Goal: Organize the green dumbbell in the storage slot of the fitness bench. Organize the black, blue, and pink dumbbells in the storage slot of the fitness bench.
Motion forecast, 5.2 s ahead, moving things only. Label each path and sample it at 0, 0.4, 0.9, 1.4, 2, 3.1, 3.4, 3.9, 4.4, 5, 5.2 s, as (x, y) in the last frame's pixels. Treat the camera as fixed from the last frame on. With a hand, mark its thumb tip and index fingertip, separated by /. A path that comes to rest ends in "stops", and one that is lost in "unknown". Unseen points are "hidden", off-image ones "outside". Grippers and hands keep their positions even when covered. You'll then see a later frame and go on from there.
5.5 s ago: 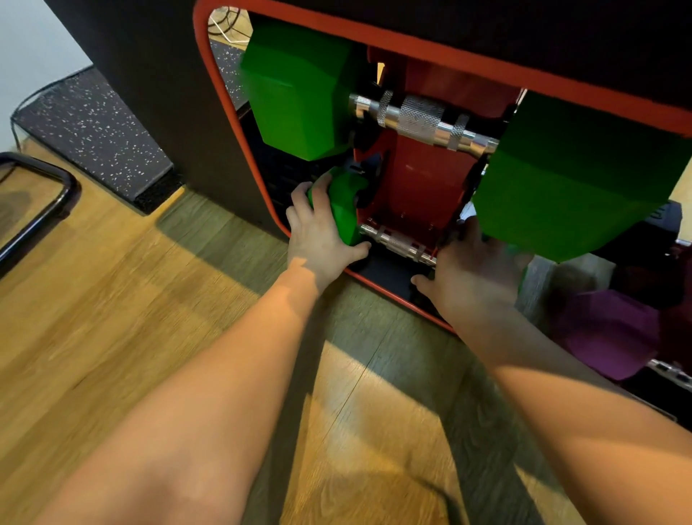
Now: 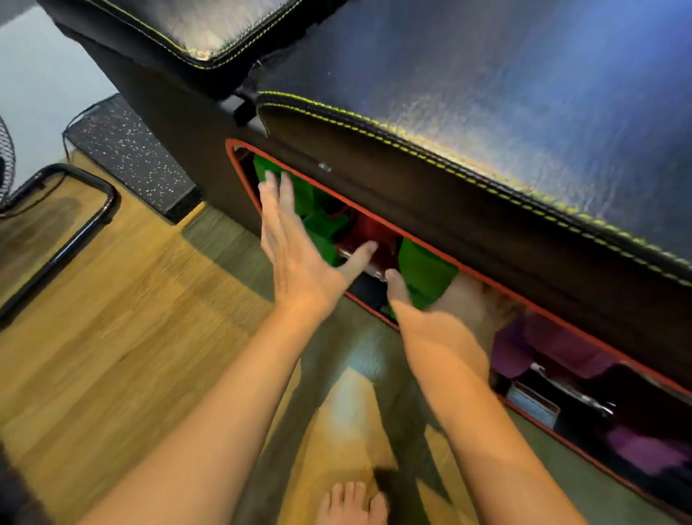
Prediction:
left hand: (372, 239)/(284, 181) (381, 234)/(314, 153) unknown
right hand: (391, 284)/(412, 317) (385, 343)/(466, 287) unknown

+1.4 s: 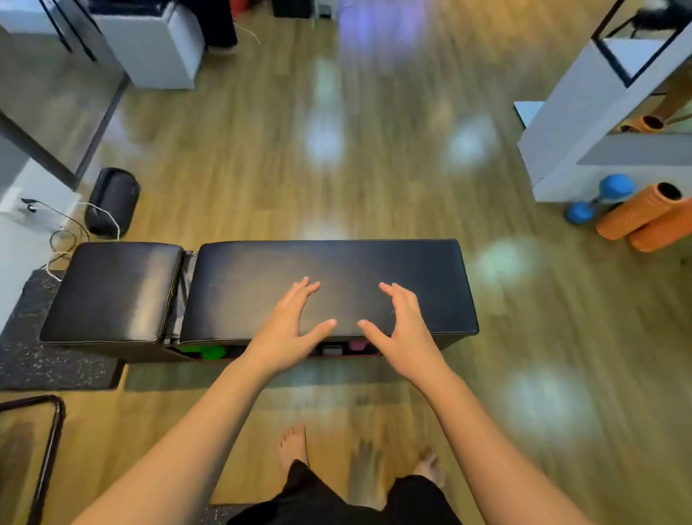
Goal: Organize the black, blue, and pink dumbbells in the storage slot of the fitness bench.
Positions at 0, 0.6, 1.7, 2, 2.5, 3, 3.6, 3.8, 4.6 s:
left hand: (333, 322)/(320, 283) (557, 255)/(525, 223) (582, 55)/(544, 54) (511, 47)/(485, 44) (450, 5)/(426, 2) outside/(413, 6) (361, 49)/(354, 63) (352, 60)/(345, 76) (332, 239)/(333, 245)
right hand: (362, 320)/(381, 282) (599, 263)/(599, 232) (593, 44)/(575, 30) (533, 21)/(512, 13) outside outside (338, 37)/(324, 42) (323, 66)/(312, 76) (318, 243)/(315, 251)

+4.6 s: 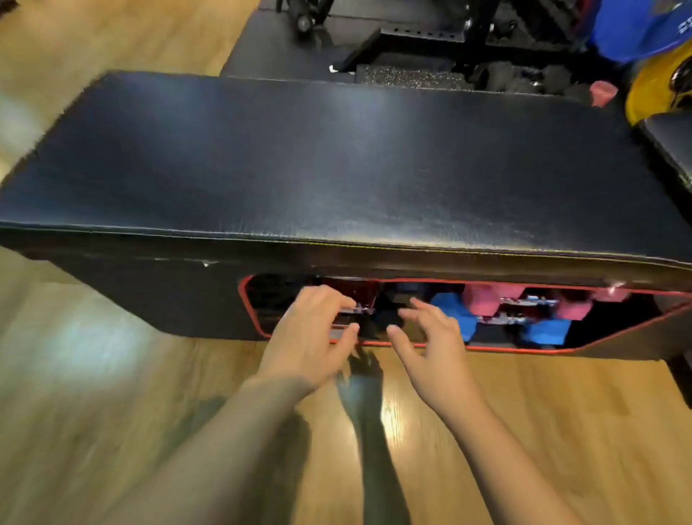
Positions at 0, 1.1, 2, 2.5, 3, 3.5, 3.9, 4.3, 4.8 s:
large black dumbbell: (351, 308) (349, 275) stops
left hand: (354, 326)/(352, 307) (329, 281)/(285, 254) (328, 277)/(289, 272) (327, 276)/(285, 262) (329, 277)/(288, 272) (335, 282)/(275, 260) (333, 302)/(267, 271) (335, 318)/(281, 287) (328, 323)/(291, 288)
right hand: (390, 332)/(396, 315) (372, 287)/(421, 263) (372, 287)/(419, 263) (371, 287)/(417, 263) (373, 286)/(419, 263) (370, 289)/(421, 263) (363, 301)/(431, 271) (369, 319)/(424, 296) (360, 326)/(404, 297)

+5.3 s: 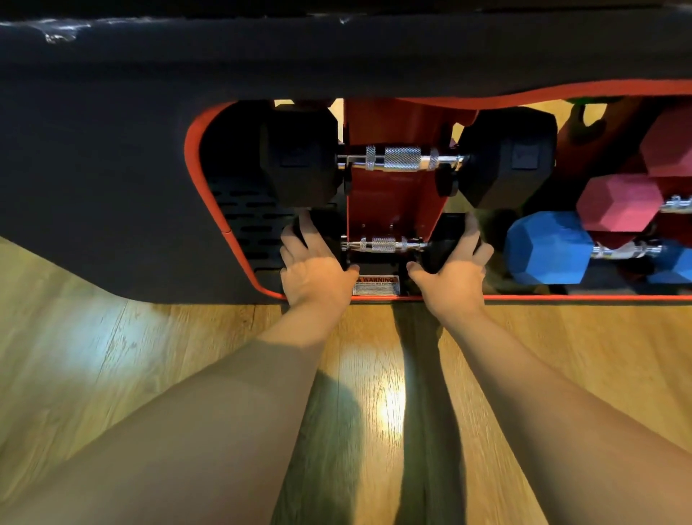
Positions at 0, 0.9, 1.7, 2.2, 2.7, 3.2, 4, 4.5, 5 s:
blue dumbbell: (625, 250) (625, 250) (625, 250) (625, 250) (625, 250) (629, 252) (581, 249) (587, 250) (579, 249)
left hand: (353, 263)/(299, 211) (352, 260)/(300, 212) (351, 260)/(299, 213) (371, 272)/(315, 213) (485, 302)/(428, 240) (621, 294)/(567, 247) (592, 266)/(540, 231) (580, 264)/(541, 238) (583, 265)/(534, 233)
right hand: (413, 263)/(469, 217) (412, 262)/(469, 215) (411, 263)/(468, 214) (416, 275)/(470, 221) (515, 302)/(568, 256) outside (641, 264)/outside (640, 265)/outside (645, 264)/outside

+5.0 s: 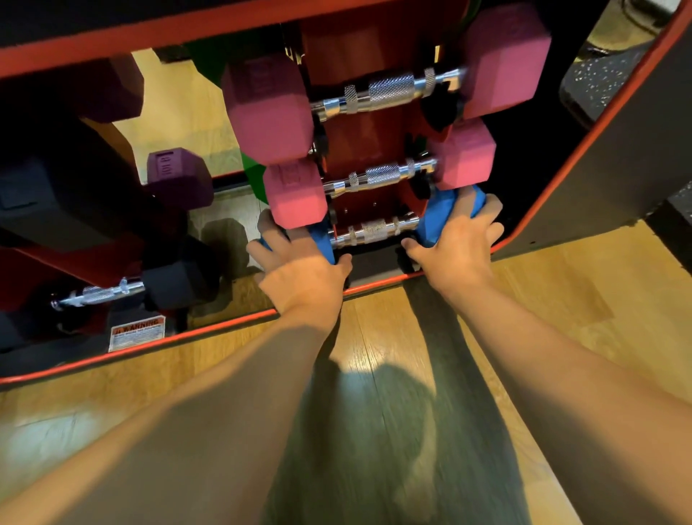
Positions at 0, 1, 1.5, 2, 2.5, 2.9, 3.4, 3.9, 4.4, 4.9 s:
left hand: (346, 255)/(286, 234) (346, 254)/(286, 238) (344, 255)/(283, 230) (344, 254)/(288, 230) (346, 257)/(292, 231) (345, 255)/(291, 235) (345, 254)/(289, 239) (348, 251)/(287, 226) (347, 226)/(248, 200) (346, 208)/(269, 195)
right hand: (407, 238)/(463, 185) (405, 241)/(459, 183) (406, 240)/(460, 182) (405, 241)/(460, 185) (405, 240)/(466, 182) (407, 239)/(466, 183) (407, 240)/(463, 183) (400, 244)/(462, 181) (415, 221)/(506, 169) (414, 189)/(480, 153)

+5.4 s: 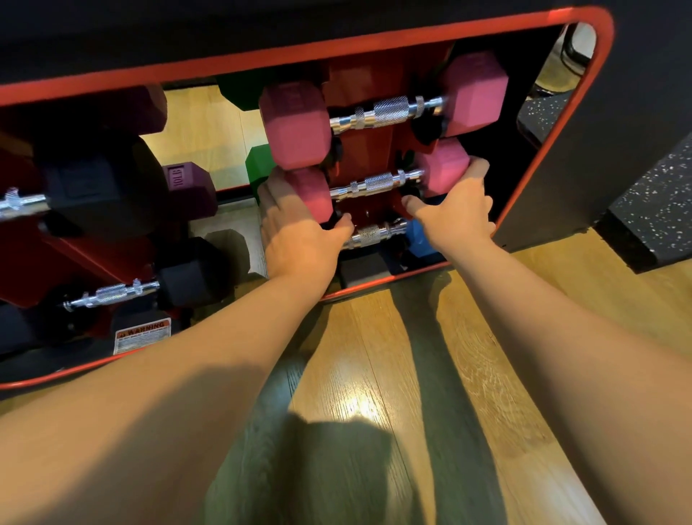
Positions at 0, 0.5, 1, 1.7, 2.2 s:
left hand: (343, 211)/(283, 195) (345, 213)/(279, 192) (352, 161)/(270, 168) (344, 146)/(304, 186) (343, 147)/(311, 189)
right hand: (405, 195)/(459, 171) (405, 195)/(458, 169) (409, 143)/(506, 102) (420, 121)/(492, 88) (423, 120)/(496, 90)

